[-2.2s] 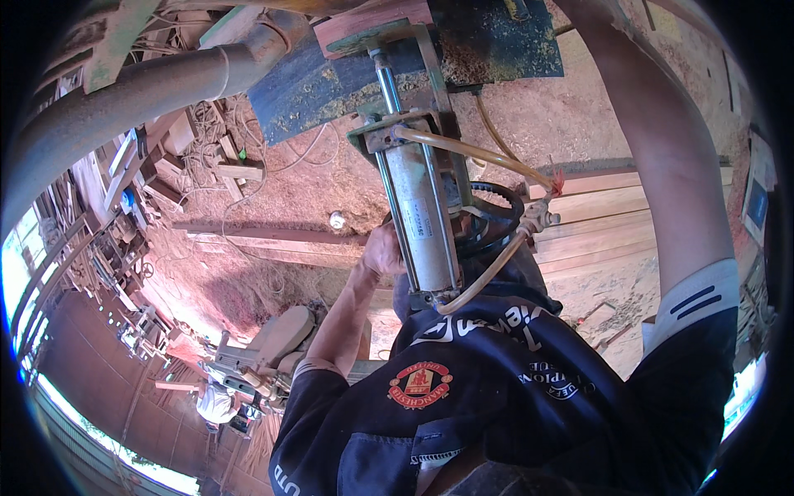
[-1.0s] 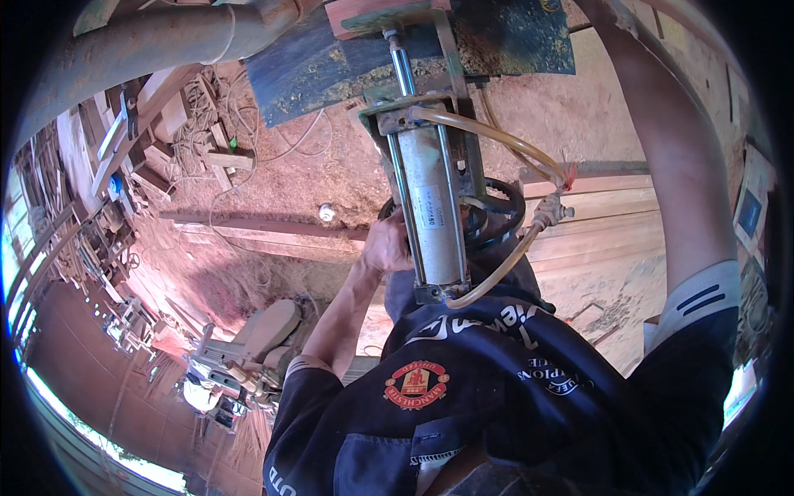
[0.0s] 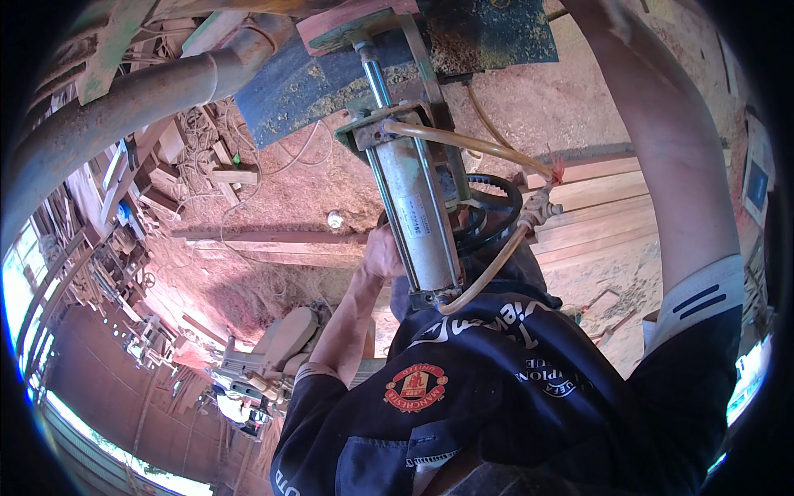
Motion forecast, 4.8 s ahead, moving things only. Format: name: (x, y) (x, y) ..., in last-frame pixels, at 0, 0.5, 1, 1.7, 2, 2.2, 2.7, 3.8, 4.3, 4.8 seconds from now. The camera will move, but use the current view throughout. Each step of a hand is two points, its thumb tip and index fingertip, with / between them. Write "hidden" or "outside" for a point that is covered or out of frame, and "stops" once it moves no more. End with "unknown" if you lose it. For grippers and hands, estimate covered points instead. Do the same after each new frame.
left hand: (420, 254)/(416, 220) (421, 255)/(419, 219) (425, 256)/(421, 220) (431, 253)/(432, 224) stops

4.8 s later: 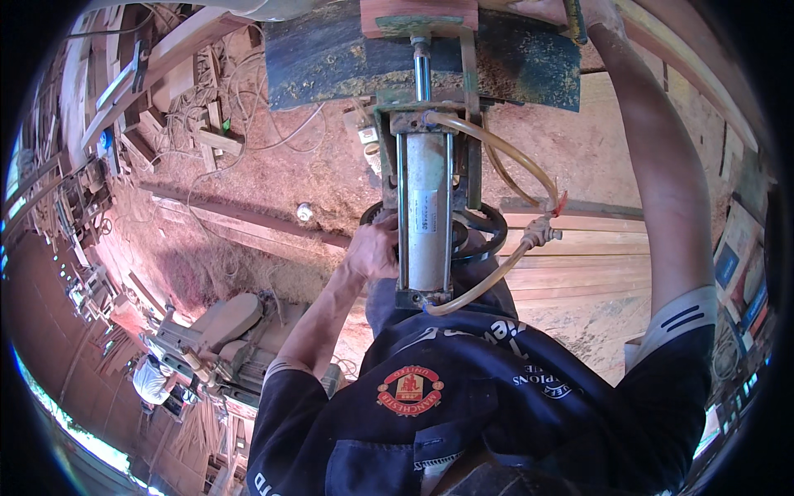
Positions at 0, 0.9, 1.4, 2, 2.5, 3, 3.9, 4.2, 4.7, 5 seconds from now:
left hand: (409, 256)/(416, 231) (412, 261)/(417, 227) (410, 258)/(416, 229) (399, 256)/(404, 230) (385, 255)/(393, 234) (384, 251)/(392, 231) (382, 244)/(391, 226) (383, 244)/(393, 226) (393, 239)/(404, 224) (403, 245)/(408, 230)
right hand: outside (527, 10)/outside (522, 8)/outside outside (517, 4)/outside (515, 4)/outside (516, 7)/outside (519, 11)/outside outside outside

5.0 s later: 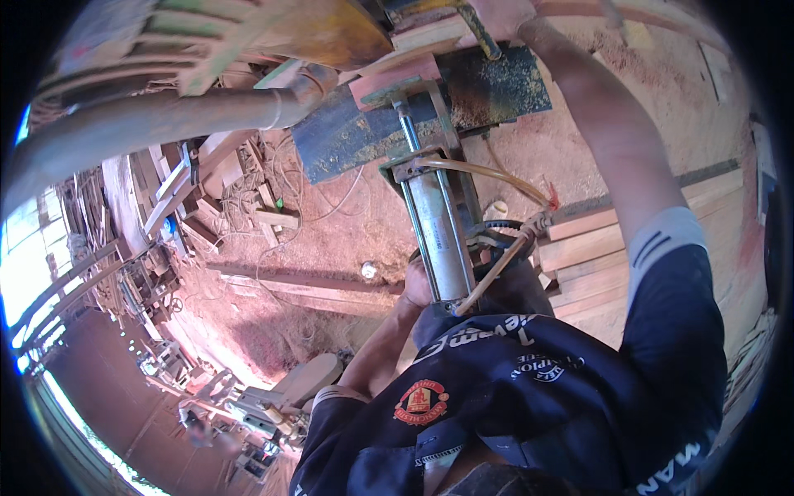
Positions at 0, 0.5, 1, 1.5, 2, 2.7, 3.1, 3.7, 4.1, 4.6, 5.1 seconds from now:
left hand: (448, 274)/(451, 261) (454, 270)/(454, 252) (457, 263)/(453, 247) (471, 262)/(466, 247) (473, 266)/(464, 247) (456, 257)/(449, 243) (461, 264)/(456, 247) (464, 266)/(458, 249) (468, 263)/(461, 245) (463, 257)/(456, 238) (461, 261)/(454, 247)
right hand: (463, 24)/outside (559, 199)/(569, 182) (490, 261)/(500, 241) (487, 259)/(505, 242) (480, 261)/(501, 241) (474, 260)/(498, 244) (473, 259)/(496, 242) (475, 260)/(495, 243) (497, 253)/(502, 230) stops

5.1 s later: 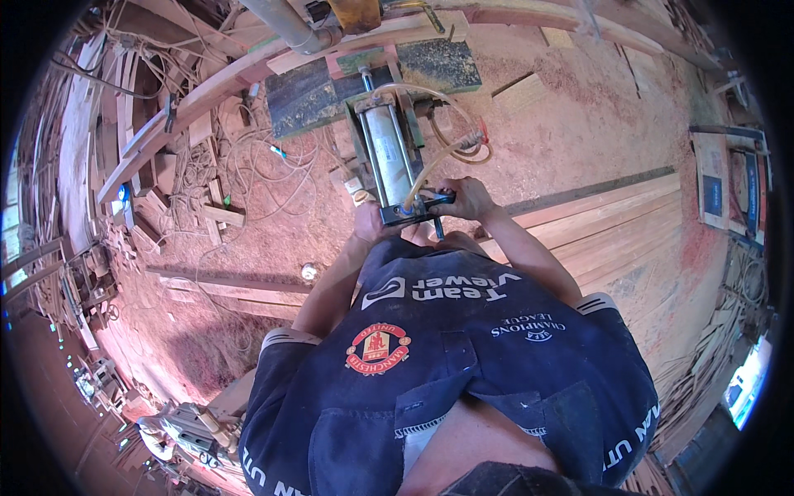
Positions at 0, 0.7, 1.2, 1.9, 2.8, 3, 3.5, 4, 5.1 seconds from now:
black handwheel: (411, 207) (416, 206) (414, 205) (412, 208) (412, 208) (412, 207) (412, 207) (412, 207) (396, 215)
left hand: (403, 225)/(396, 215) (414, 222)/(409, 205) (406, 223)/(400, 207) (399, 223)/(391, 211) (400, 224)/(394, 211) (401, 224)/(394, 212) (406, 224)/(400, 210) (401, 221)/(399, 209) (389, 226)/(382, 212)
right hand: (432, 211)/(443, 193) (439, 210)/(442, 190) (439, 210)/(445, 190) (433, 212)/(446, 192) (431, 211)/(444, 192) (432, 212)/(445, 192) (432, 213)/(444, 192) (432, 210)/(445, 193) (419, 217)/(423, 210)

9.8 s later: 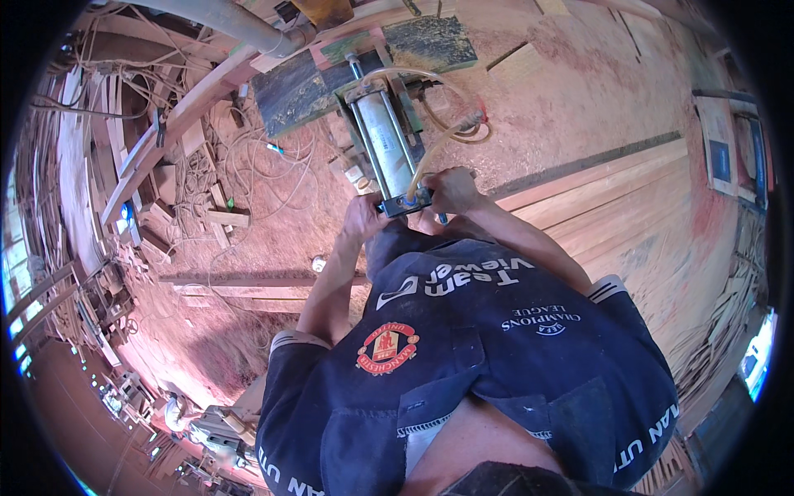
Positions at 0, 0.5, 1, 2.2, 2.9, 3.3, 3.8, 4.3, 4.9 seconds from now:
curved wooden piece: (380, 9) (380, 9) (380, 9) (380, 9) (464, 14) (533, 52) (518, 81) (509, 88) (531, 112)
black handwheel: (404, 201) (399, 200) (398, 198) (423, 195) stops
left hand: (400, 211)/(386, 205) (393, 208)/(384, 202) (389, 204)/(384, 194) (399, 261)/(401, 266) (391, 256)/(395, 262) (390, 249)/(394, 255) (360, 267)/(363, 269) (363, 281)/(366, 280) (335, 258)/(342, 254)
right hand: (430, 198)/(430, 190) (421, 198)/(427, 189) (424, 200)/(432, 183) (465, 85)/(465, 82) (507, 30)/(514, 25) (571, 91)/(583, 79) (560, 117)/(585, 107) (546, 118)/(573, 107) (558, 159)/(531, 158)

